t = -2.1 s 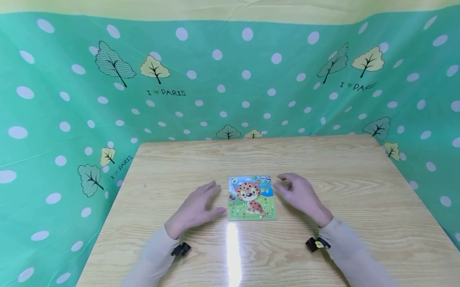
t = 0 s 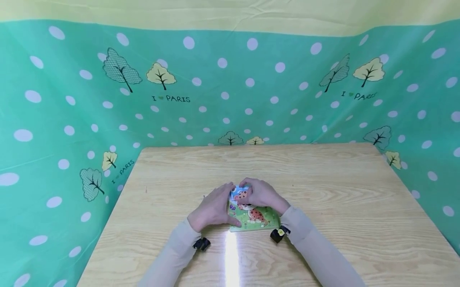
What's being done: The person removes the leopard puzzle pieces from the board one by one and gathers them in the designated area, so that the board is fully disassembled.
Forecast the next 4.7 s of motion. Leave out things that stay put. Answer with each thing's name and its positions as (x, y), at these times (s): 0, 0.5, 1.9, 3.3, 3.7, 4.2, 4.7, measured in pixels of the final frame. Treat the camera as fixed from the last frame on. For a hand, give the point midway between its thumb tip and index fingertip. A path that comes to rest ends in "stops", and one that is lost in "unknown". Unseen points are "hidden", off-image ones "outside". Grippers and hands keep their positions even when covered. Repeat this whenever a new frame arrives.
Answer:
puzzle corner piece with sky and leopard ear: (239, 194) (241, 192) (290, 179) (298, 177) stops
right hand: (236, 195) (242, 188) (294, 173) (302, 170) (290, 173) (263, 184) (244, 194)

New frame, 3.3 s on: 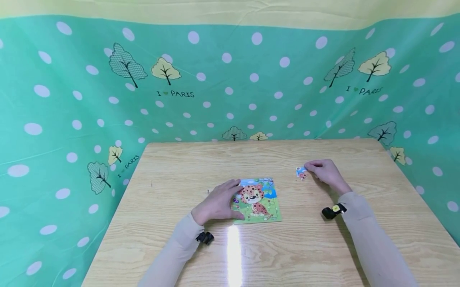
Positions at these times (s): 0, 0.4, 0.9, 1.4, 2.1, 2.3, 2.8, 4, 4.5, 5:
right hand: (305, 165) (294, 169) (266, 180) (248, 189) (247, 193) (247, 192) (247, 192) (248, 189) (250, 182) (254, 181)

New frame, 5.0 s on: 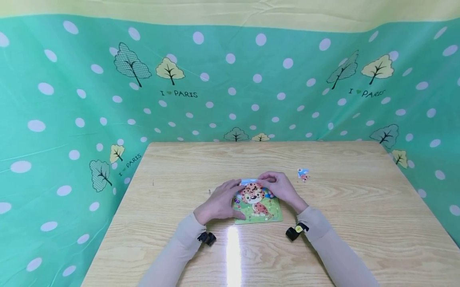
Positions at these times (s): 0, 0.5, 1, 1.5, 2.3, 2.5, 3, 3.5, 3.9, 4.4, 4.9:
puzzle edge piece with spotted leopard forehead: (253, 186) (258, 184) (265, 182) (275, 179) (294, 173) (300, 173) (315, 171) (319, 174) stops
right hand: (255, 182) (261, 180) (268, 178) (279, 175) (299, 169) (304, 168) (319, 166) (323, 169) (323, 169) (306, 171) (281, 181)

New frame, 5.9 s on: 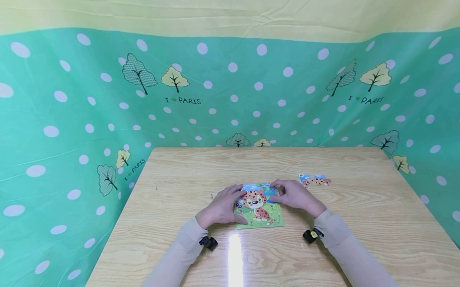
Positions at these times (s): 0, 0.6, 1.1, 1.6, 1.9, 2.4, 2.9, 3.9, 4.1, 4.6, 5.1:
puzzle corner piece with blue-green foliage: (270, 191) (270, 191) (269, 191) (269, 191) (268, 190) (267, 191) (270, 190) (292, 184) (297, 184) (312, 181) (326, 180)
right hand: (268, 195) (268, 195) (270, 195) (270, 195) (269, 192) (269, 188) (272, 185) (295, 177) (301, 176) (316, 174) (331, 172)

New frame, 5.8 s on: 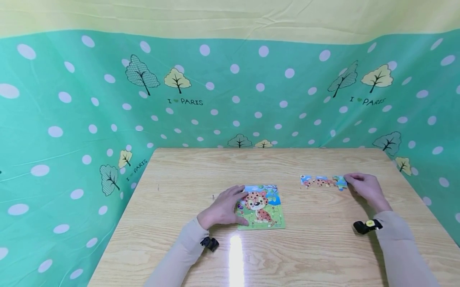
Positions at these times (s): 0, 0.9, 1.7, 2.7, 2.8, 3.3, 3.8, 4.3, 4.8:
right hand: (347, 176) (342, 176) (304, 181) (266, 196) (261, 199) (243, 208) (244, 209) (246, 204) (248, 201)

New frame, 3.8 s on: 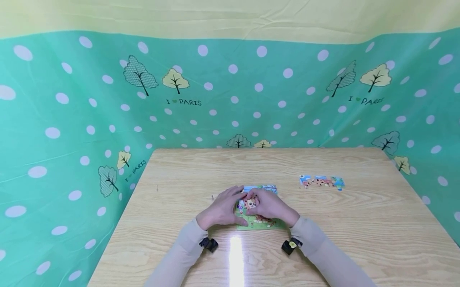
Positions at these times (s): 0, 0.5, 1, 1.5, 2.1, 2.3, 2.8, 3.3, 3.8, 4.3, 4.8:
puzzle edge piece with leopard cheek and grass: (244, 205) (244, 204) (245, 204) (250, 201) (267, 198) (274, 196) (294, 195) (308, 194) (308, 194) (307, 194) hidden
right hand: (244, 209) (245, 204) (247, 201) (251, 199) (268, 194) (276, 191) (297, 187) (310, 188) (312, 189) (307, 189) (287, 193)

